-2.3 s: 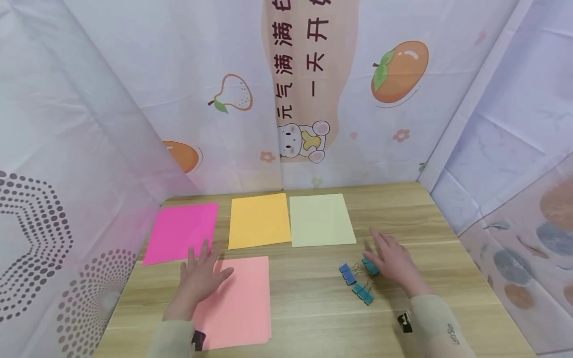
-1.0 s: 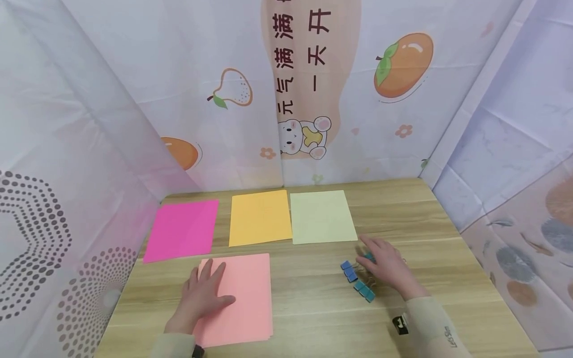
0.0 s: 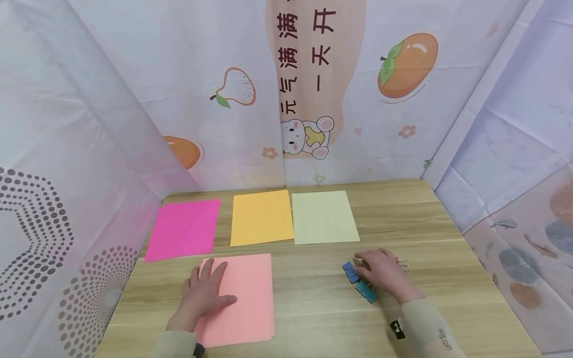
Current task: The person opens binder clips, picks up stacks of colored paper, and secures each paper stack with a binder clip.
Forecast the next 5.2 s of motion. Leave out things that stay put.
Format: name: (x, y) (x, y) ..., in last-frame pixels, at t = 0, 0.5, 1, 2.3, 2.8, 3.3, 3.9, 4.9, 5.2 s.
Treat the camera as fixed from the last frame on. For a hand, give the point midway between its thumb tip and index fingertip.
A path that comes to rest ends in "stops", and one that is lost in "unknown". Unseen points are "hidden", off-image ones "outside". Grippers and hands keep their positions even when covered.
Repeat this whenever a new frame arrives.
blue binder clip: (351, 272) (351, 272) (350, 272) (344, 270) (344, 270) (343, 269) (342, 265) (336, 266) (334, 266)
right hand: (354, 266) (353, 268) (351, 272) (347, 272) (347, 271) (346, 269) (346, 271) (339, 273) (336, 276)

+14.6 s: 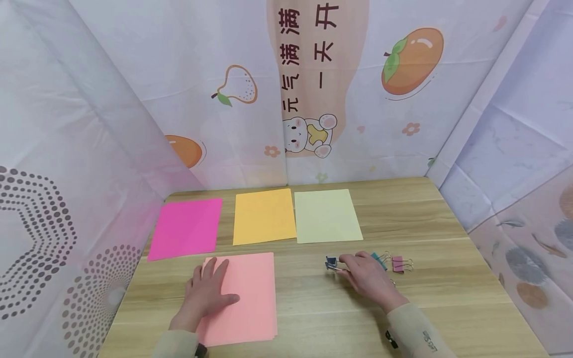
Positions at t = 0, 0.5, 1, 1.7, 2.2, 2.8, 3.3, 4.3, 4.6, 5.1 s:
salmon pink paper stack: (239, 297) (239, 297) (239, 297) (239, 297) (239, 296) (240, 295) (240, 296) (242, 291) (247, 285) (255, 278)
left hand: (228, 282) (228, 281) (227, 281) (220, 281) (222, 282) (222, 279) (222, 275) (210, 271) (216, 267) (222, 258)

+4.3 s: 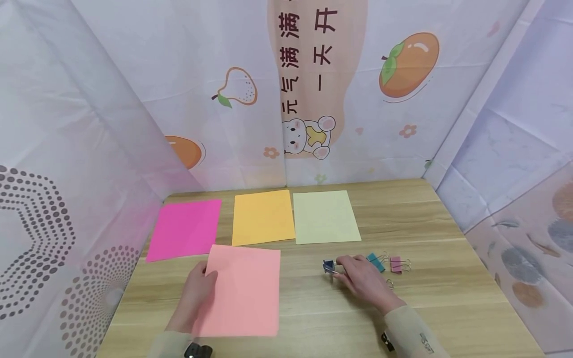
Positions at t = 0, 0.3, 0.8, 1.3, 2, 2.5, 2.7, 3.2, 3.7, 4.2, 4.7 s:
salmon pink paper stack: (241, 291) (246, 286) (255, 278) (262, 274) (272, 272) (274, 273) (274, 273) (278, 275) (280, 274) (280, 274) (285, 274)
blue binder clip: (329, 266) (327, 265) (326, 264) (323, 263) stops
left hand: (209, 272) (215, 268) (221, 259) (228, 257) (237, 254) (238, 252) (239, 253) (243, 256) (245, 257) (246, 257) (250, 259)

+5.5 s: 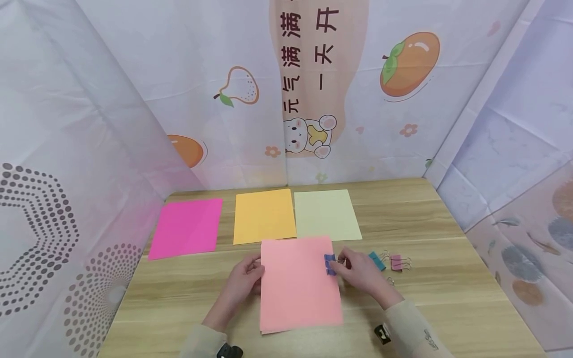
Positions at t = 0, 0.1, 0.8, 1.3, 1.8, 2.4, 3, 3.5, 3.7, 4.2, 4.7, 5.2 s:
salmon pink paper stack: (300, 283) (302, 284) (311, 293) stops
blue binder clip: (330, 265) (332, 266) (341, 272) stops
left hand: (261, 263) (262, 263) (273, 275) (274, 280) (274, 278) (269, 277) (260, 268) (263, 269) stops
right hand: (334, 268) (335, 269) (345, 276) (347, 278) (347, 276) (348, 277) (349, 267) (357, 258) (360, 257) (368, 259) (374, 254) (381, 253)

